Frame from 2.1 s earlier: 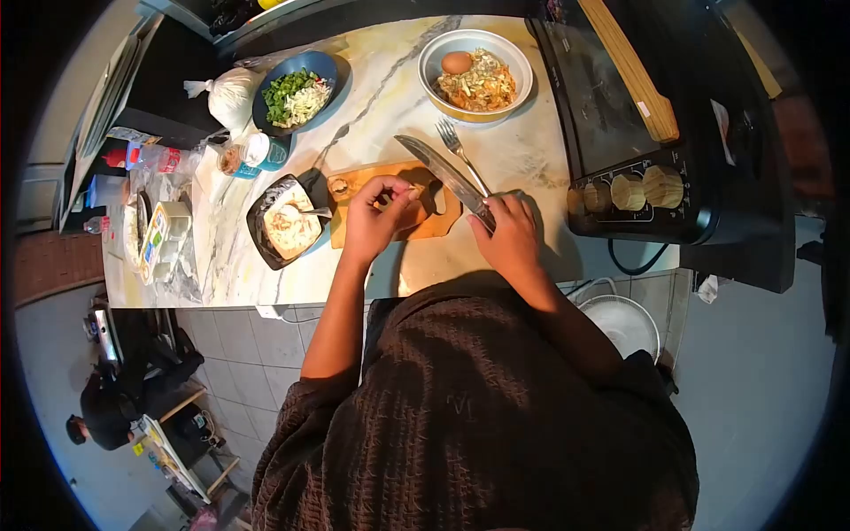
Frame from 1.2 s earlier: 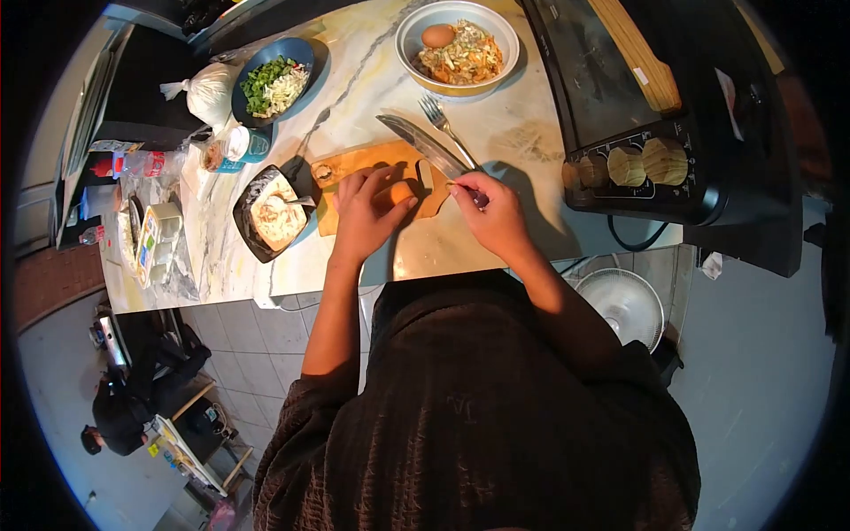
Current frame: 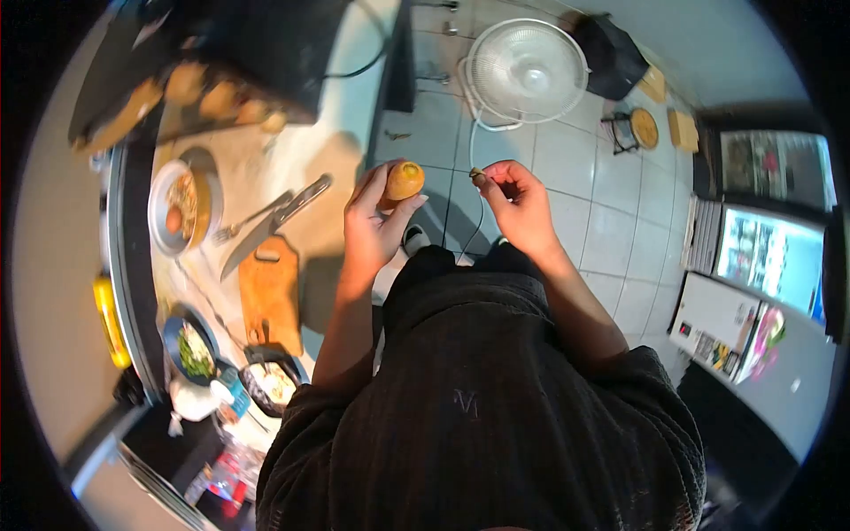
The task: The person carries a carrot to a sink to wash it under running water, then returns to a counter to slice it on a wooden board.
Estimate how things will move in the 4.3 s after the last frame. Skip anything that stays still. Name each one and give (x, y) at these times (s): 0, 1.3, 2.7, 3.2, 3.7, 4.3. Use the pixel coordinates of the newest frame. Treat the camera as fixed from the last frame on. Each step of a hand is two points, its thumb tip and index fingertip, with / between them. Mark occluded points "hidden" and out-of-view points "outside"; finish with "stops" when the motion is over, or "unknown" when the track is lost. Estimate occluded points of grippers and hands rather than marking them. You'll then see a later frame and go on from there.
orange carrot: (404, 182) (721, 351) (691, 464) (667, 490) (657, 503) (627, 529)
small carrot end piece: (477, 175) (699, 390) (679, 473) (650, 501) (640, 514) outside
left hand: (415, 196)/(401, 163) (718, 356)/(719, 352) (691, 465)/(689, 464) (666, 491)/(665, 490) (656, 504)/(655, 503) (626, 530)/(625, 530)
right hand: (481, 179)/(483, 180) (699, 393)/(697, 393) (678, 474)/(676, 477) (649, 502)/(647, 503) (640, 514)/(639, 514) outside

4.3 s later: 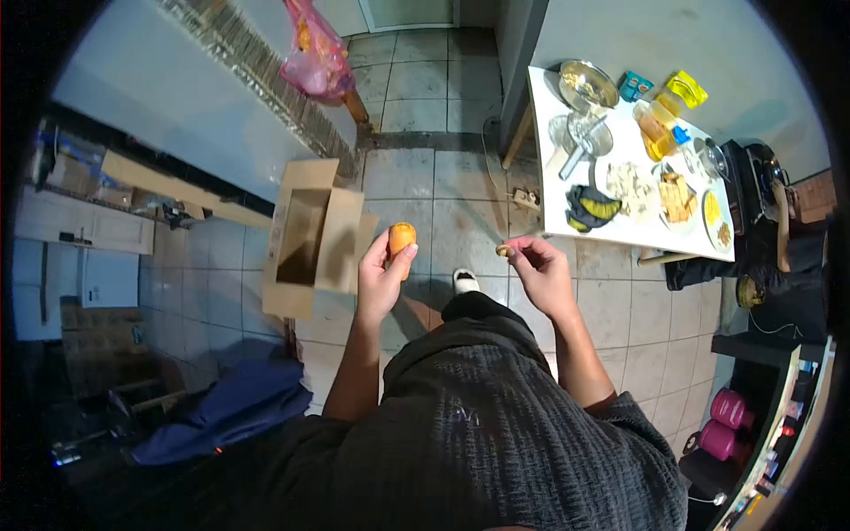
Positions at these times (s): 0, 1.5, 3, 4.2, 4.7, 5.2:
orange carrot: (401, 242) outside (248, 4) outside outside (355, 3)
small carrot end piece: (503, 250) outside outside outside (301, 7) hidden
left hand: (413, 247)/(411, 234) outside outside/(246, 7) outside outside outside/(349, 10)
right hand: (512, 250)/(505, 246) outside outside outside (304, 5)/(300, 7) outside

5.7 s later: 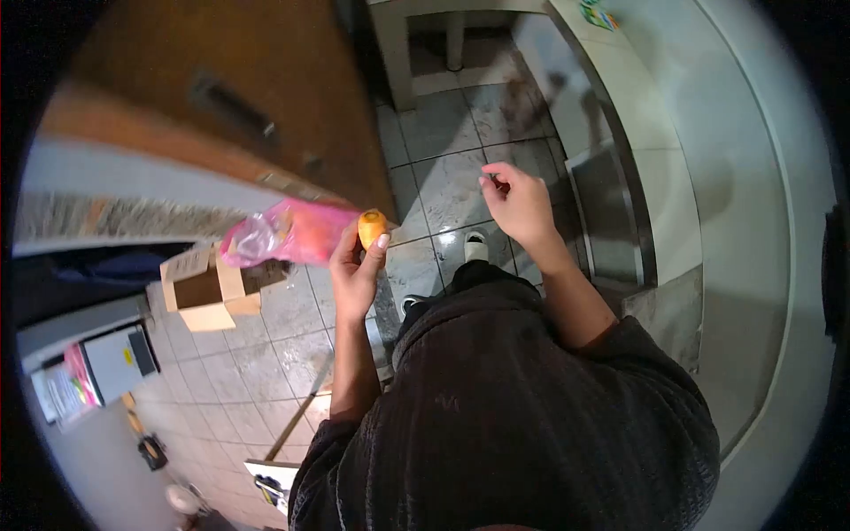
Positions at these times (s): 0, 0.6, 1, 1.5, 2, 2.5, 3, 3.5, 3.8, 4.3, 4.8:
orange carrot: (372, 230) (503, 76) (473, 11) outside outside outside outside outside outside outside outside
left hand: (384, 236)/(372, 215) (514, 75)/(499, 68) (480, 7)/(473, 8) outside outside outside outside outside outside outside outside
right hand: (485, 180)/(488, 171) (613, 118)/(616, 113) (590, 66)/(592, 67) (531, 1)/(535, 4) outside outside outside outside outside outside outside

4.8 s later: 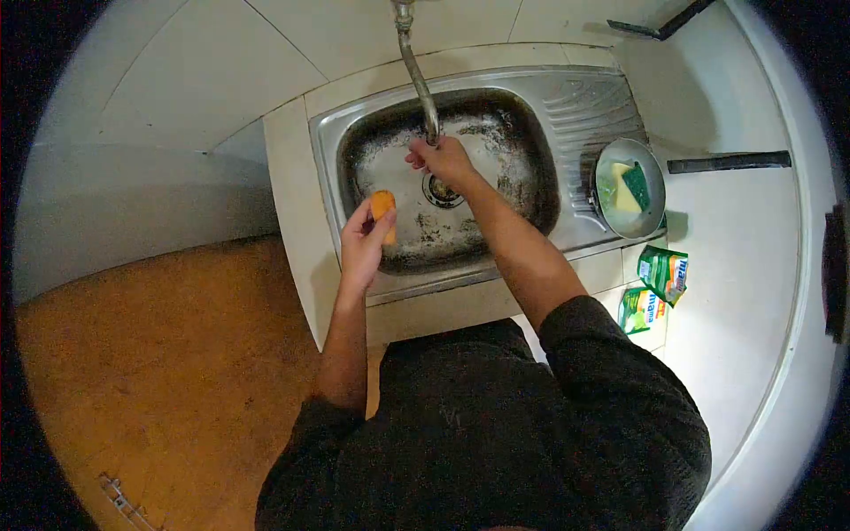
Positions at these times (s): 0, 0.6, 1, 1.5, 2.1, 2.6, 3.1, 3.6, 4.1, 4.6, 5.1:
orange carrot: (384, 212) (432, 165) (429, 156) (433, 158) (431, 153) stops
left hand: (393, 213)/(388, 197) (426, 146)/(424, 149) (422, 149)/(424, 147) (413, 148)/(418, 145) (417, 154)/(420, 150) (409, 157)/(414, 151) (414, 162)/(414, 154) (412, 159)/(413, 153) (408, 156)/(410, 153) stops
right hand: (414, 142)/(410, 149) (435, 139)/(424, 147) (433, 141)/(424, 138) (438, 146)/(429, 150) (432, 151)/(431, 148) (429, 153)/(440, 140) (431, 159)/(440, 146) (430, 154)/(439, 140) (435, 147)/(438, 140) (438, 154)/(437, 142) (440, 145)/(435, 138)

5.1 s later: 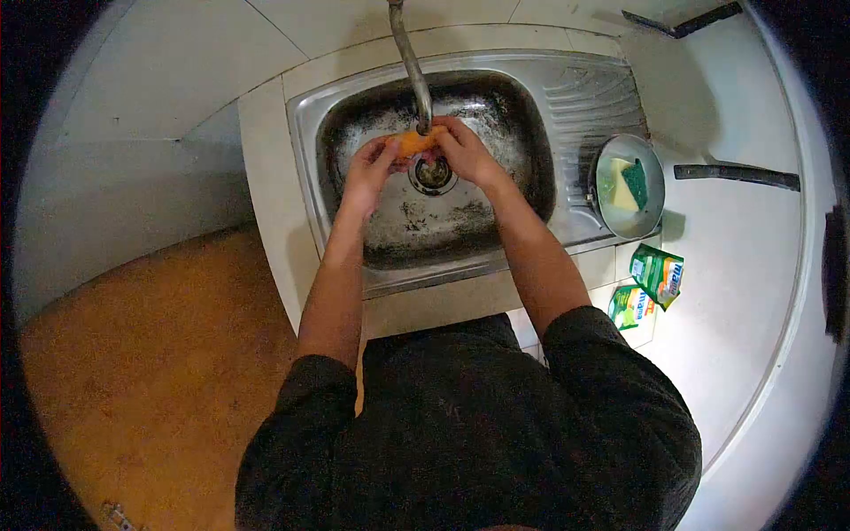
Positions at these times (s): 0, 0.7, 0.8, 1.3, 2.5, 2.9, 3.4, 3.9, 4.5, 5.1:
left hand: (394, 139)/(400, 136) (384, 145)/(388, 140) (385, 145)/(387, 139) (385, 148)/(388, 143) (419, 151)/(413, 130) (416, 153)/(406, 128) (410, 149)/(408, 130) (411, 156)/(410, 138) (406, 157)/(404, 138) (403, 155)/(400, 135)
right hand: (431, 132)/(426, 123) (427, 138)/(418, 131) (427, 137)/(416, 130) (425, 142)/(421, 128) (438, 140)/(439, 129) (439, 138)/(438, 129) (425, 146)/(433, 127) (424, 150)/(431, 140) (424, 145)/(425, 138) (425, 140)/(425, 128)

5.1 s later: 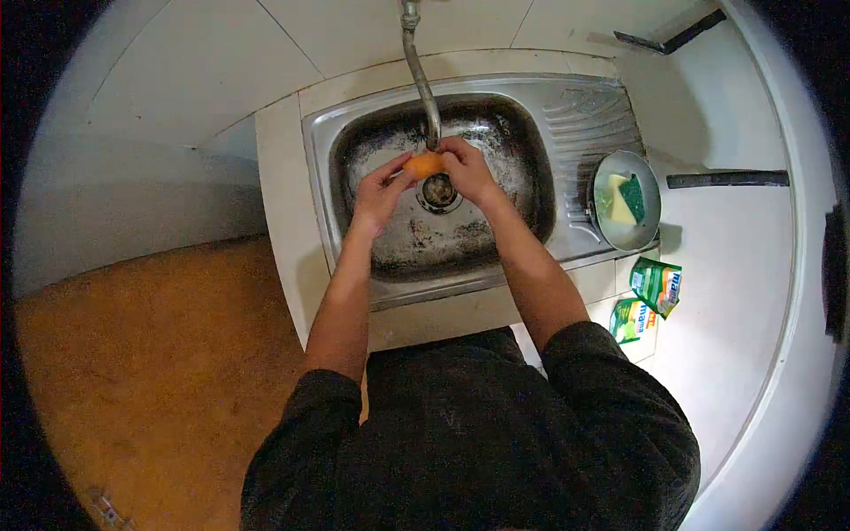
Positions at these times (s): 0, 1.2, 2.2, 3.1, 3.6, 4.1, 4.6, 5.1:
orange carrot: (424, 165) (420, 161) (396, 160) (391, 155) (441, 156) (412, 170) (387, 204) (439, 240)
left hand: (413, 171)/(410, 153) (417, 174)/(410, 151) (384, 171)/(377, 154) (379, 164)/(374, 151) (435, 161)/(427, 144) (400, 175)/(394, 163) (374, 209)/(369, 198) (423, 250)/(417, 231)
right hand: (433, 158)/(433, 147) (423, 157)/(428, 146) (445, 145)/(441, 150) (454, 132)/(452, 130) outside (460, 36)/(462, 14) (493, 238)/(494, 209) (542, 402)/(551, 389)

